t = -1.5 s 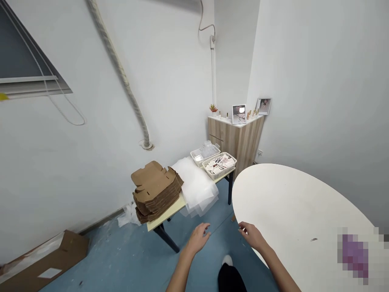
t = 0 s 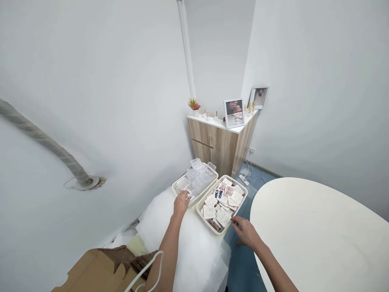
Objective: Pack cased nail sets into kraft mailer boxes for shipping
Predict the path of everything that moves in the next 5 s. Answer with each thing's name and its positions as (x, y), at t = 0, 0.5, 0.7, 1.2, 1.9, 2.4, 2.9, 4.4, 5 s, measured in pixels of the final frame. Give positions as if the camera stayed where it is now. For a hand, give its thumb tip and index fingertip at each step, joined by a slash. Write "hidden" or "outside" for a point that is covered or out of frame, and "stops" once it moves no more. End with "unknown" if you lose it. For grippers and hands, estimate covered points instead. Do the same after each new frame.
clear plastic nail case: (188, 194) (284, 231) (333, 262) outside (370, 286) (351, 276) (307, 271) stops
card of dark press-on nails: (219, 194) (219, 194) (219, 194) (219, 194) (219, 194) (219, 194) (219, 194) (220, 189) (297, 261)
left hand: (189, 197)/(190, 194) (279, 225)/(271, 223) (329, 256)/(314, 252) (368, 277)/(378, 282) (362, 277)/(340, 253) (328, 262)/(317, 247) (295, 264)/(284, 252) (221, 191)/(222, 186) (291, 265)/(299, 254)
right hand: (234, 224)/(229, 221) (279, 246)/(290, 220) (319, 266)/(324, 239) outside/(361, 274) outside/(353, 263) (366, 280)/(340, 258) (325, 278)/(316, 271) (263, 221)/(258, 216) (300, 258)/(296, 252)

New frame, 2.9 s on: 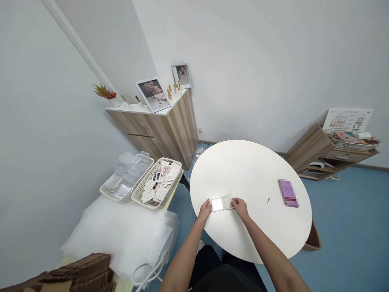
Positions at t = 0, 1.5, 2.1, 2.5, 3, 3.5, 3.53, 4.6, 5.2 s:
card of dark press-on nails: (157, 176) (152, 174) (214, 200) (217, 202) (217, 203) (223, 204) (223, 204) (222, 204) (230, 188)
left hand: (215, 203)/(212, 198) (152, 176)/(155, 171) (210, 205)/(215, 195) (214, 217)/(217, 205) (216, 215)/(215, 201) (222, 219)/(220, 203) (222, 219)/(220, 203) (217, 220)/(222, 205) (219, 213)/(224, 199)
right hand: (233, 201)/(230, 200) (185, 184)/(183, 183) (214, 197)/(214, 195) (219, 204)/(216, 199) (235, 205)/(236, 197) (239, 205)/(242, 198) (239, 205)/(242, 198) (225, 220)/(220, 206) (224, 216)/(220, 203)

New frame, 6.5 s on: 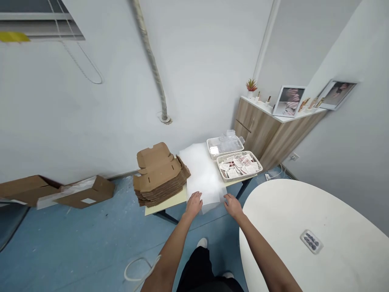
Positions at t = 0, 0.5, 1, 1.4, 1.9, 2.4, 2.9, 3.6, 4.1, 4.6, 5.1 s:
card of dark press-on nails: (311, 241) (311, 241) (311, 241) (311, 241) (311, 241) (311, 241) (311, 241) (311, 241) (311, 241) (311, 241) (309, 233)
white foam wrap sheet: (202, 174) (202, 174) (202, 174) (198, 168) (197, 170) (210, 177) (260, 226) (294, 251) (292, 244) (287, 238) (285, 227)
left hand: (200, 200)/(202, 194) (194, 188)/(197, 180) (194, 184)/(199, 181) (199, 194)/(200, 184) (194, 187)/(197, 184) (217, 193)/(226, 190) (259, 239)/(264, 240) (272, 244)/(286, 253) (274, 235)/(283, 230) (276, 255)/(280, 231) (268, 242)/(279, 222)
right hand: (226, 202)/(222, 197) (204, 189)/(203, 183) (201, 197)/(198, 184) (202, 189)/(200, 191) (202, 185)/(201, 186) (232, 197)/(225, 193) (304, 282)/(291, 265) outside (271, 280)/(279, 262) (314, 258)/(313, 246) (306, 241)/(313, 231)

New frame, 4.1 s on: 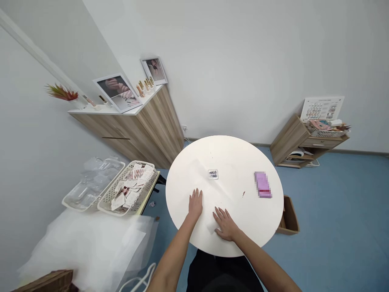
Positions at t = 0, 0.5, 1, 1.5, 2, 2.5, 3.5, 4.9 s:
clear plastic nail case: (213, 174) (213, 174) (212, 174) (212, 181) (213, 204) (213, 208) (213, 208) (211, 196)
card of dark press-on nails: (213, 174) (213, 174) (212, 174) (213, 182) (214, 206) hidden hidden hidden
white foam wrap sheet: (208, 195) (206, 195) (200, 191) (203, 195) (213, 193) (215, 196) (214, 198) (213, 191)
left hand: (199, 202)/(202, 191) (209, 211)/(201, 194) (201, 211)/(196, 190) (206, 213)/(201, 195) (209, 222)/(208, 196) (205, 228)/(210, 222) (202, 209)/(204, 210) (207, 197)/(208, 194)
right hand: (215, 231)/(212, 213) (220, 186)/(217, 180) (215, 180)/(213, 170) (215, 188)/(215, 176) (217, 211)/(214, 197) (227, 227)/(224, 223) (224, 207)/(223, 210) (218, 196)/(215, 193)

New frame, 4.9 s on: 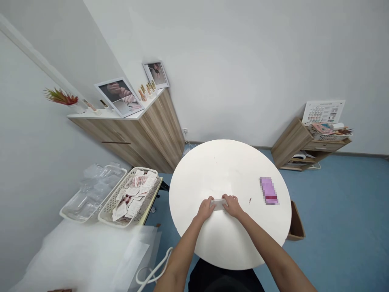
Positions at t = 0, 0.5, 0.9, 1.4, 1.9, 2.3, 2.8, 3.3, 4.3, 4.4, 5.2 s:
left hand: (213, 205)/(214, 201) (213, 200)/(213, 194) (217, 213)/(220, 200) (222, 220)/(223, 205) (215, 225)/(219, 207) (206, 215)/(201, 214) (219, 211)/(220, 212) (217, 222)/(223, 211) (216, 206)/(221, 200) (215, 202)/(219, 197) (215, 215)/(219, 204)
right hand: (225, 204)/(221, 200) (221, 200)/(220, 197) (223, 201)/(223, 196) (230, 206)/(231, 207) (225, 223)/(219, 210) (225, 227)/(217, 211) (224, 228)/(216, 212) (229, 221)/(221, 209) (224, 204)/(220, 202) (223, 201)/(220, 197) (225, 215)/(219, 203)

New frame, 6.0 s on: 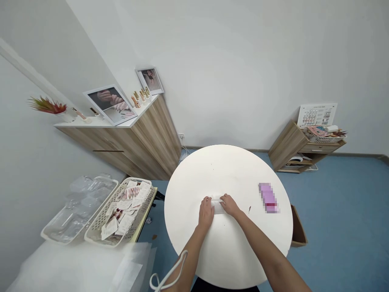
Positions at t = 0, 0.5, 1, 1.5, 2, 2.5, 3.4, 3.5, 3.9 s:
white foam wrap sheet: (217, 206) (218, 204) (218, 194) stops
left hand: (212, 206)/(213, 199) (218, 224)/(220, 210) (215, 211)/(218, 199) (157, 287)/(160, 270) outside outside outside unknown
right hand: (221, 202)/(220, 200) (223, 220)/(216, 210) (223, 210)/(217, 197) (196, 227)/(189, 220) outside outside outside outside outside

